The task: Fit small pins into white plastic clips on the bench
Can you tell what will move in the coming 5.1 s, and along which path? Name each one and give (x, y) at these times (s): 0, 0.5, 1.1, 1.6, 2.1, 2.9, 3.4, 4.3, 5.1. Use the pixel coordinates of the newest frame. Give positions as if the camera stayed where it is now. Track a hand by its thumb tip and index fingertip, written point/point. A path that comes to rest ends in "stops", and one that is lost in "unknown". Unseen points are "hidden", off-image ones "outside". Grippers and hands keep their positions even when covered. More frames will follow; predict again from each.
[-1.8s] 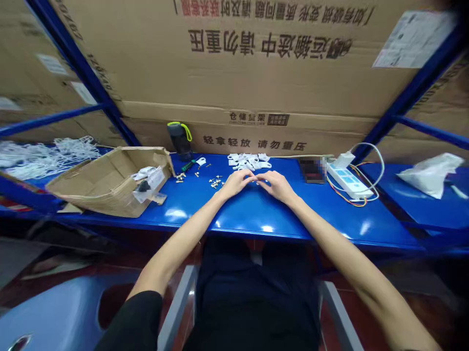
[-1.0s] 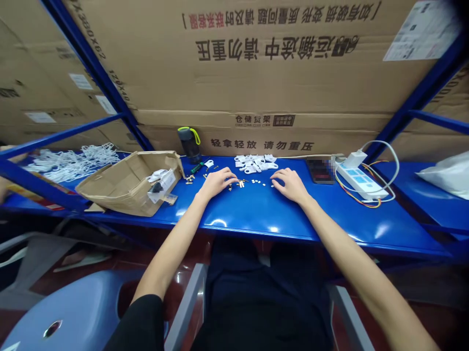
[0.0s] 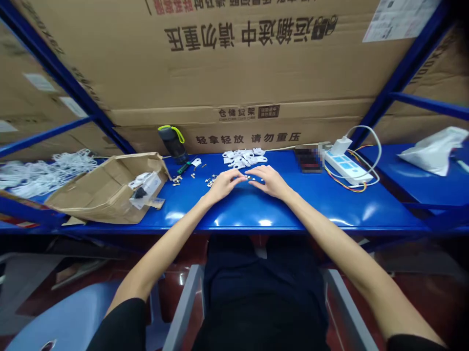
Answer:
left hand: (246, 179)/(245, 182) (252, 178)/(251, 182) (249, 179)/(250, 179) (236, 175)/(236, 177) (216, 179)/(217, 180) (228, 176)/(229, 176) (238, 166)/(240, 167) (241, 178)/(239, 179) (216, 178)/(215, 181)
right hand: (251, 182)/(246, 175) (253, 183)/(249, 181) (256, 180)/(252, 179) (258, 180)/(256, 180) (247, 186)/(241, 179) (246, 185)/(242, 176) (251, 180)/(248, 176) (255, 179)/(253, 178) (261, 171)/(256, 172)

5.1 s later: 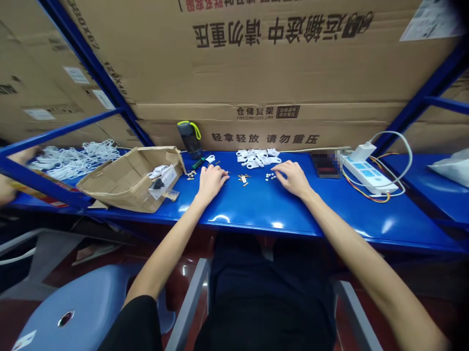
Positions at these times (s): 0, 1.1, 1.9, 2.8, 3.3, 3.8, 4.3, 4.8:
left hand: (229, 175)/(227, 178) (266, 177)/(260, 171) (225, 173)/(224, 172) (274, 175)/(273, 177) (252, 173)/(252, 174) (229, 180)/(230, 180) (265, 168)/(263, 169) (279, 166)/(276, 166)
right hand: (275, 172)/(270, 172) (266, 178)/(264, 179) (274, 175)/(271, 174) (270, 176)/(266, 175) (273, 176)/(272, 174) (275, 173)/(273, 173) (268, 177)/(264, 166) (277, 169)/(271, 163)

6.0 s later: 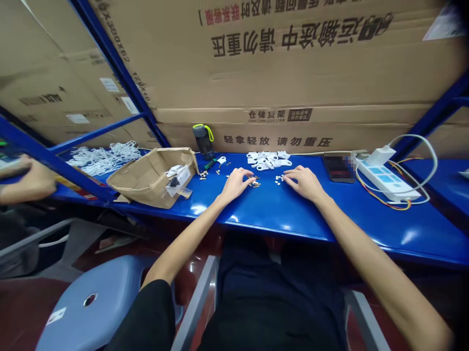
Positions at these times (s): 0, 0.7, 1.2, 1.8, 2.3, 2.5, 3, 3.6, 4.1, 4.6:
small brass pin with white tip: hidden (233, 184) (253, 183) (279, 183) stops
left hand: (254, 178)/(254, 176) (235, 184)/(235, 182) (258, 203)/(260, 202) (278, 186)/(279, 185) (276, 184)/(278, 183) (277, 183)/(278, 184) (277, 187)/(278, 185) stops
right hand: (283, 178)/(281, 180) (284, 177)/(280, 177) (283, 178)/(279, 179) (280, 184)/(278, 183) stops

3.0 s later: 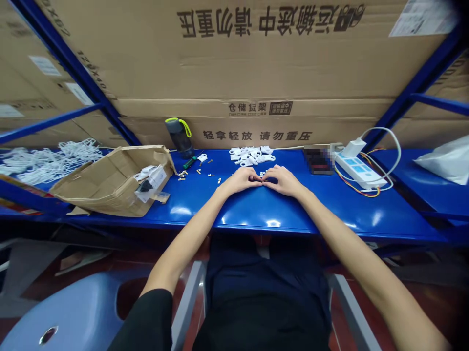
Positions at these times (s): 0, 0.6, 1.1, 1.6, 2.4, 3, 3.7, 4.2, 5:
small brass pin with white tip: (262, 182) (263, 182) (263, 183) (263, 182) (264, 183) (262, 185) (262, 187) (258, 186) (243, 180)
left hand: (262, 184)/(264, 182) (263, 183)/(264, 181) (262, 184)/(264, 183) (263, 183)/(265, 184) (262, 184)/(264, 185) (261, 186)/(263, 187) (258, 189)/(263, 188) (254, 185)/(258, 185) (247, 177)/(245, 179)

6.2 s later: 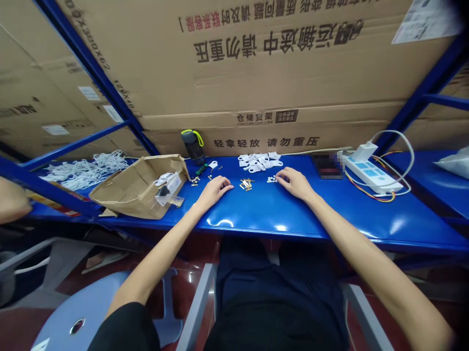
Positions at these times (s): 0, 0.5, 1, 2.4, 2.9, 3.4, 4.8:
small brass pin with white tip: (231, 186) (249, 188) (269, 189) stops
left hand: (234, 186)/(230, 187) (255, 204)/(255, 204) (271, 191)/(269, 190) stops
right hand: (276, 177)/(275, 179) (271, 184)/(269, 186) (271, 190)/(270, 189) stops

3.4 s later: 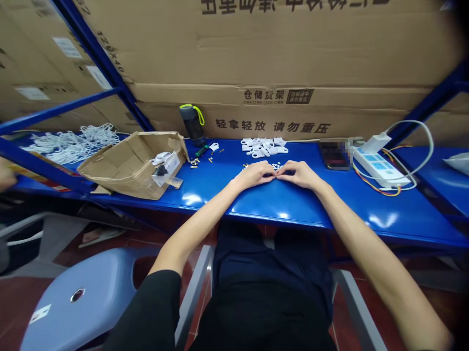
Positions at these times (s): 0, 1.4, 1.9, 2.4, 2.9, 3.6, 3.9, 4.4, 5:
left hand: (275, 178)/(277, 179) (274, 177)/(274, 177) (271, 176)/(273, 177) (264, 172)/(266, 173) (259, 167)/(263, 166) (266, 168)/(266, 167) (263, 162)/(261, 164) (262, 162)/(258, 163) (251, 151)/(251, 154)
right hand: (278, 177)/(277, 177) (278, 177)/(274, 177) (280, 175)/(275, 177) (283, 171)/(280, 169) (277, 168)/(276, 159) (275, 170)/(269, 169) (278, 166)/(273, 167) (279, 165)/(274, 164) (295, 157)/(288, 156)

